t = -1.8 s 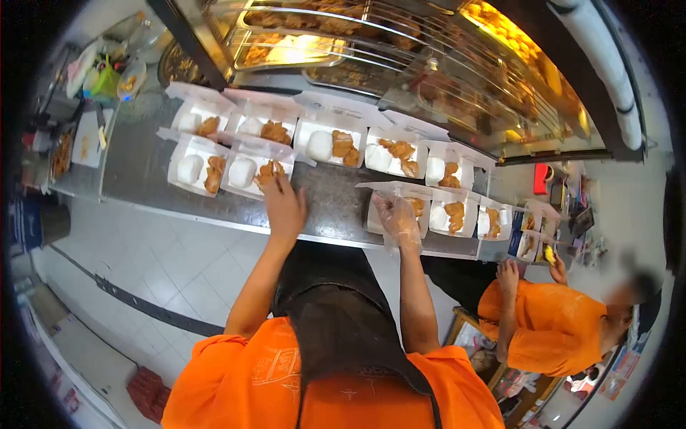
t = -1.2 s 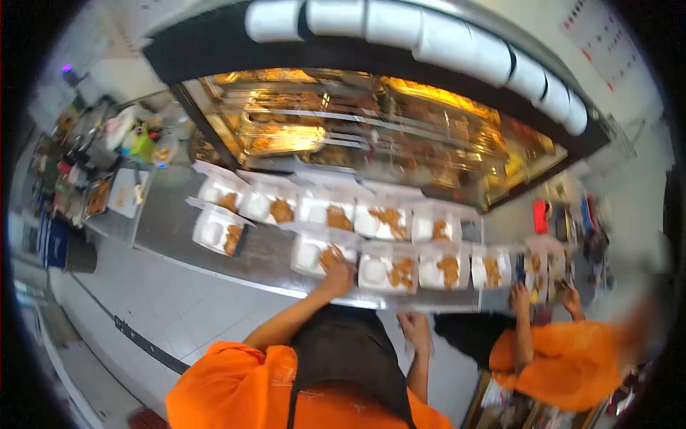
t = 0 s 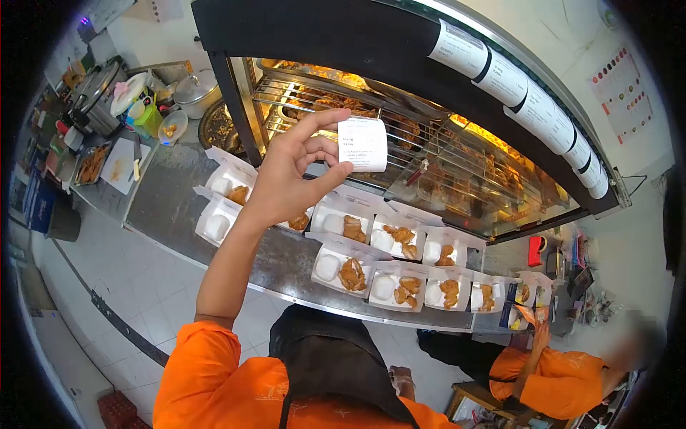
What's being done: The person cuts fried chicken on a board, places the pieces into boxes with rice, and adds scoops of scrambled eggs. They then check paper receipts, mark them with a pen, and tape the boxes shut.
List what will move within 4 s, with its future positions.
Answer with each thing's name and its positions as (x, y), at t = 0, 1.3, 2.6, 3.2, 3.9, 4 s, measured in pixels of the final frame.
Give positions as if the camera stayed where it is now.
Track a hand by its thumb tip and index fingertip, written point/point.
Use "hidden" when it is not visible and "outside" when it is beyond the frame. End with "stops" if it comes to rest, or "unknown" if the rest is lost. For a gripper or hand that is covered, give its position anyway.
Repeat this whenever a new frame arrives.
white paper receipt: (459, 48) (459, 48) (459, 48) (461, 47) (425, 39) (420, 42)
left hand: (348, 170)/(351, 116) (442, 245)/(442, 243) (311, 215)/(309, 222) (439, 60)/(429, 36) (410, 50)/(425, 19) (404, 52)/(422, 21)
right hand: (390, 364)/(389, 362) (398, 383)/(398, 381) (403, 347)/(400, 351) (378, 355)/(376, 358) (393, 344)/(394, 343) (397, 342)/(398, 340)

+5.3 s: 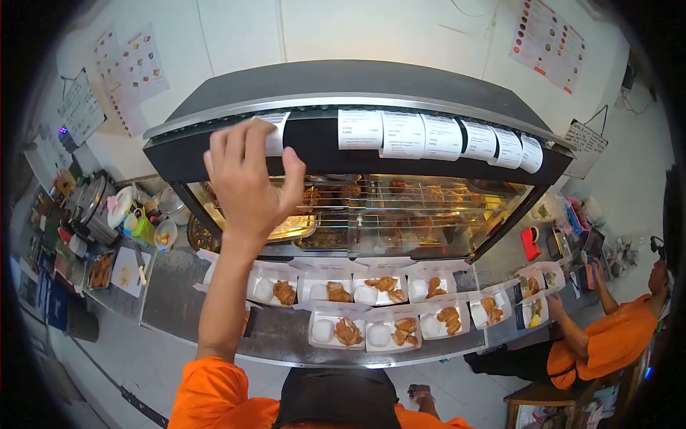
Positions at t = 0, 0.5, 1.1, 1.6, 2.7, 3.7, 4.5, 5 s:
white paper receipt: (360, 129) (328, 211) (308, 264) (293, 285) hidden hidden hidden hidden
left hand: (290, 153)/(277, 129) (311, 237)/(310, 217) (296, 266)/(283, 229) (286, 300)/(280, 268) (269, 279)/(268, 277) (270, 281)/(270, 279) (404, 165)/(397, 156) (439, 168)/(424, 150)
right hand: (405, 390)/(406, 392) (404, 405)/(404, 405) (413, 394)/(413, 395) (409, 394)/(406, 394) outside (358, 425)/(356, 424) (405, 405)/(403, 403) (408, 407)/(404, 406)

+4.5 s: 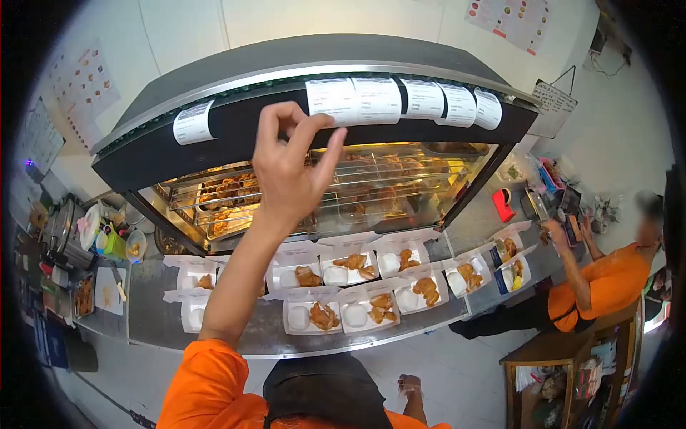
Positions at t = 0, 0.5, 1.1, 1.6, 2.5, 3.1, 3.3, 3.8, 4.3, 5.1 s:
white paper receipt: (377, 101) (377, 101) (373, 100) (249, 310) hidden hidden hidden hidden hidden hidden
left hand: (333, 134)/(322, 124) (374, 131)/(354, 114) (378, 115)/(339, 106) (246, 312)/(247, 300) (188, 276)/(190, 273) (174, 257)/(175, 255) (280, 358)/(281, 362) outside (514, 380)/(507, 383) (534, 264)/(530, 267)
right hand: (398, 381)/(396, 380) (401, 383)/(397, 383) (402, 380)/(401, 380) (396, 383)/(395, 381) outside outside (375, 426)/(374, 428) (442, 428)/outside (506, 326)/(505, 331) (498, 257)/(498, 254)

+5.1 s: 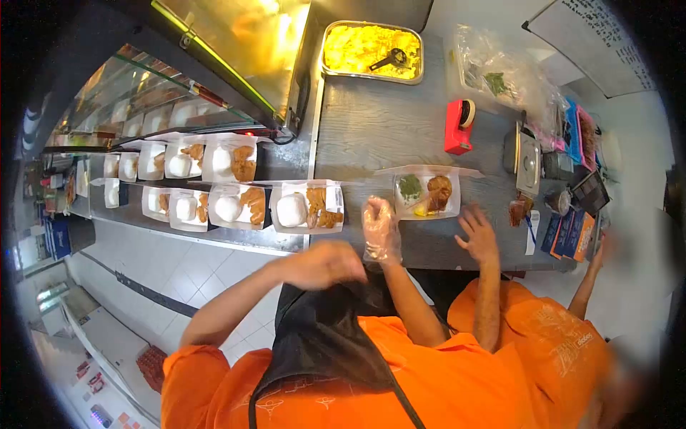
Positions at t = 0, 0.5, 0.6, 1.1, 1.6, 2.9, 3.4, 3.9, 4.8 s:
open meal box with rice and sliced fried chicken: (308, 207) (303, 206) (304, 208) (355, 213) stops
white paper receipt: (333, 198) (336, 199) (336, 203) (306, 197) (335, 109) (361, 68) (413, 82) (429, 178) (475, 199)
left hand: (359, 274)/(358, 272) (331, 208)/(327, 201) (327, 207)/(320, 206) (295, 209)/(291, 187) (335, 145)/(331, 82) (365, 95)/(361, 44) (416, 113)/(418, 57) (419, 211)/(440, 161) (471, 210)/(480, 187)
right hand: (368, 207)/(376, 201) (336, 225)/(351, 230) (339, 222)/(351, 228) (383, 219)/(391, 226) (431, 130)/(436, 140) (396, 55)/(405, 53) (460, 117)/(456, 115) (506, 217)/(502, 215) (622, 199)/(622, 199)

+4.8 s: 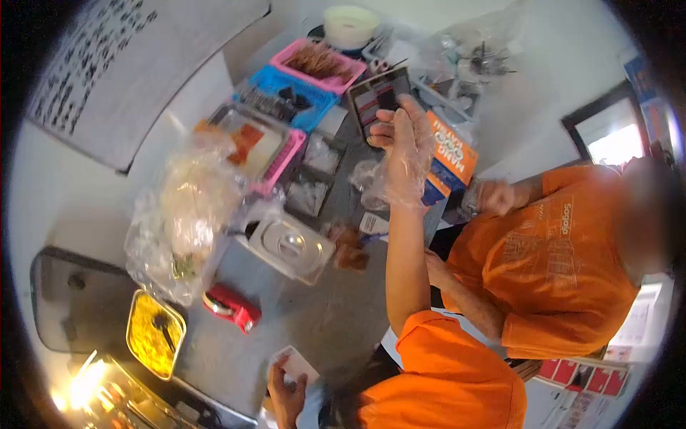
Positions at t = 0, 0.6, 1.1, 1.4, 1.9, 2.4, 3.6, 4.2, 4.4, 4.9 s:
open meal box with rice and sliced fried chicken: (279, 414) (276, 416) (276, 389) (283, 395) stops
white paper receipt: (295, 367) outside (336, 421) (335, 395) (331, 382) (327, 367) (322, 369) stops
blue pen: (392, 266) (392, 266) (392, 266) (392, 266) (392, 266) (392, 266) (392, 266) (346, 318) (331, 334) (297, 367)
left hand: (303, 377)/(285, 357) outside (343, 425)/(331, 421) (345, 400)/(333, 397) (346, 387)/(328, 379) (344, 380)/(336, 377) (351, 395)/(332, 388) (350, 389)/(330, 381) stops
right hand: (400, 114)/(403, 99) (291, 407)/(301, 396) (298, 376)/(300, 370) (332, 399)/(337, 388) (326, 397)/(329, 388) (296, 396)/(295, 387) (376, 285)/(376, 279) (372, 245)/(374, 236) (375, 240)/(369, 227) (326, 360)/(323, 353)

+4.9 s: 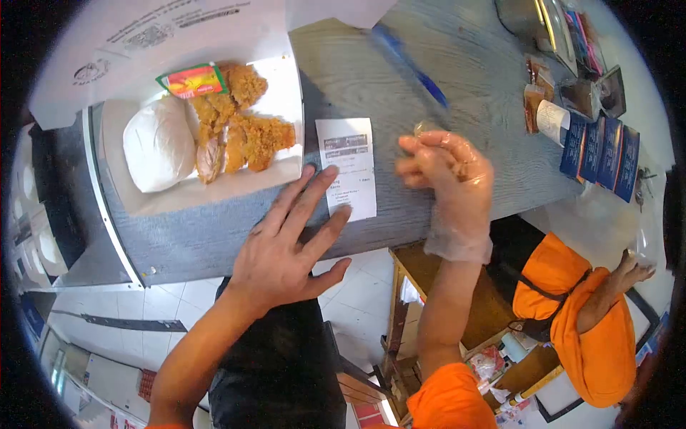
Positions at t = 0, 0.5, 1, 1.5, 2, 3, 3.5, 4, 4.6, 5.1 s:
blue pen: (413, 66) outside (417, 193) (399, 238) (404, 234) (415, 231) (418, 232) (355, 160) (366, 163) (366, 163)
left hand: (341, 261)/(346, 215) (343, 262)/(347, 216) (336, 260)/(345, 220) (333, 257)/(344, 222) (332, 257)/(343, 222) (332, 256)/(344, 221) (333, 256)/(345, 220) (333, 262)/(350, 224) (39, 200)/(31, 186) (69, 100)/(70, 97)
right hand: (442, 148)/(436, 133) outside (392, 200)/(416, 191) (360, 224)/(382, 230) (368, 222)/(390, 224) (384, 214)/(409, 222) (387, 216)/(410, 222) (353, 199)/(395, 180) outside (280, 22)/outside

